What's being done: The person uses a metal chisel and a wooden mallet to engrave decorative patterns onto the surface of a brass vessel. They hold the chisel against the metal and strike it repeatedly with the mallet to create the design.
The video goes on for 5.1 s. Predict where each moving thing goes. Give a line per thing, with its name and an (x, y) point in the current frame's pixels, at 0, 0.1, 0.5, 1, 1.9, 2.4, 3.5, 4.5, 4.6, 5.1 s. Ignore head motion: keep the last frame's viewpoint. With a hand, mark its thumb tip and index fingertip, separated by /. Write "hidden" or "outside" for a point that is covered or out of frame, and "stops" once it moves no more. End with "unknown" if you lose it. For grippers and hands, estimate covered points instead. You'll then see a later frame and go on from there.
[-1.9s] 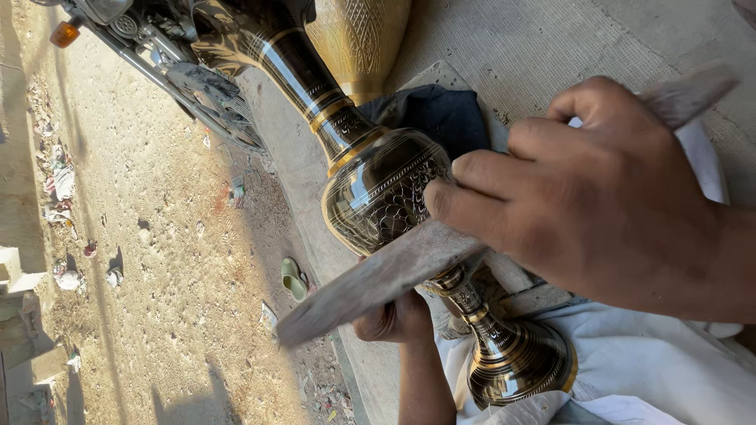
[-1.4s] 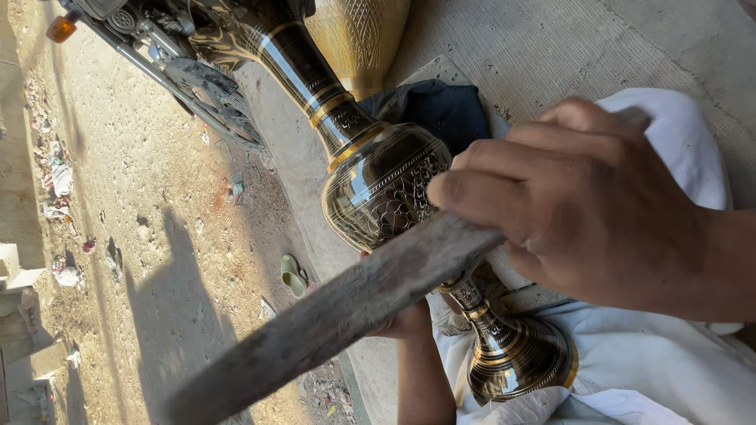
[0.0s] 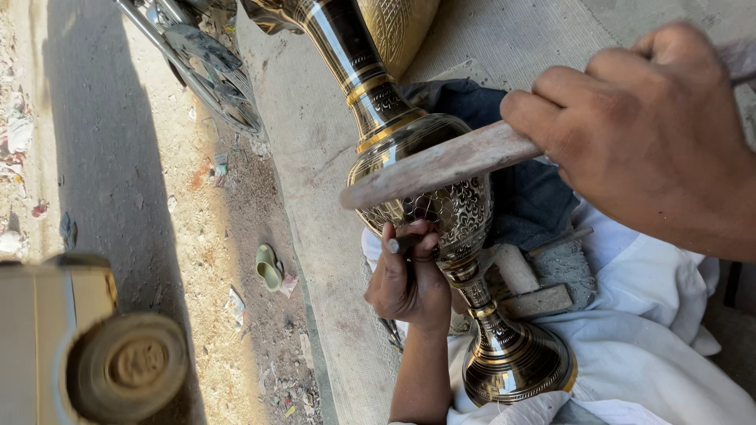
flat wooden mallet stick: (555, 130) (550, 132) (542, 162) (520, 188) (536, 178) (504, 179) (510, 128) (550, 92) (439, 154) (585, 121)
small metal chisel: (403, 243) (401, 247) hidden hidden (399, 268) hidden (401, 225) (415, 234) (414, 237) hidden
left hand: (422, 232)/(388, 227) (420, 234)/(387, 231) (405, 246)/(408, 246) (413, 247)/(417, 254) (408, 240)/(410, 236) (420, 230)/(424, 227) (418, 220)/(387, 213) (417, 225)/(398, 216) (422, 227)/(405, 225) (414, 234)/(413, 229)
right hand: (555, 129)/(522, 107) (540, 142)/(496, 109) (484, 159)/(453, 140) (540, 175)/(491, 148) (521, 164)/(473, 140) (567, 172)/(502, 138) (561, 136)/(482, 103) (550, 92)/(489, 64) (532, 133)/(472, 107) (549, 128)/(513, 112)

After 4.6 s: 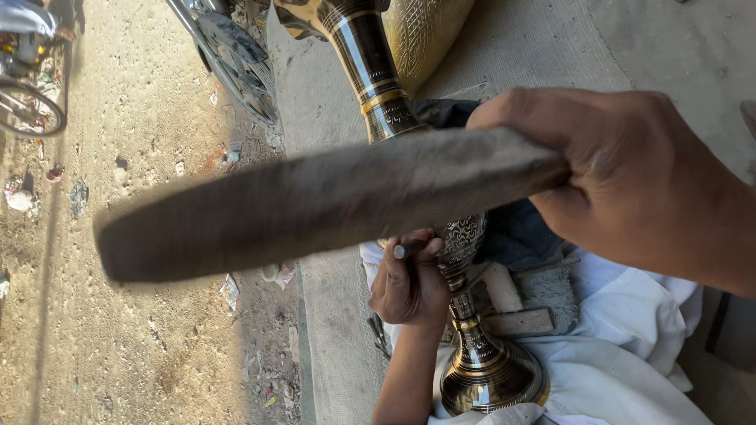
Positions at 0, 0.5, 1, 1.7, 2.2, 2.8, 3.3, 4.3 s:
flat wooden mallet stick: (437, 179) (568, 169) (573, 182) (559, 204) (512, 224) (530, 242) (548, 175) (515, 200)
left hand: (417, 241)/(402, 237) (410, 246)/(409, 242) (412, 249)/(410, 246) (406, 252)/(409, 249) (415, 248)/(416, 252) (412, 249)/(417, 246) (404, 245)/(394, 239) (406, 248)/(387, 242)
right hand: (522, 171)/(471, 142) (537, 170)/(507, 151) (558, 179)/(513, 153) (558, 188)/(517, 156) (571, 211)/(546, 189) (560, 201)/(541, 194) (532, 195)/(478, 140) (532, 162)/(508, 147)

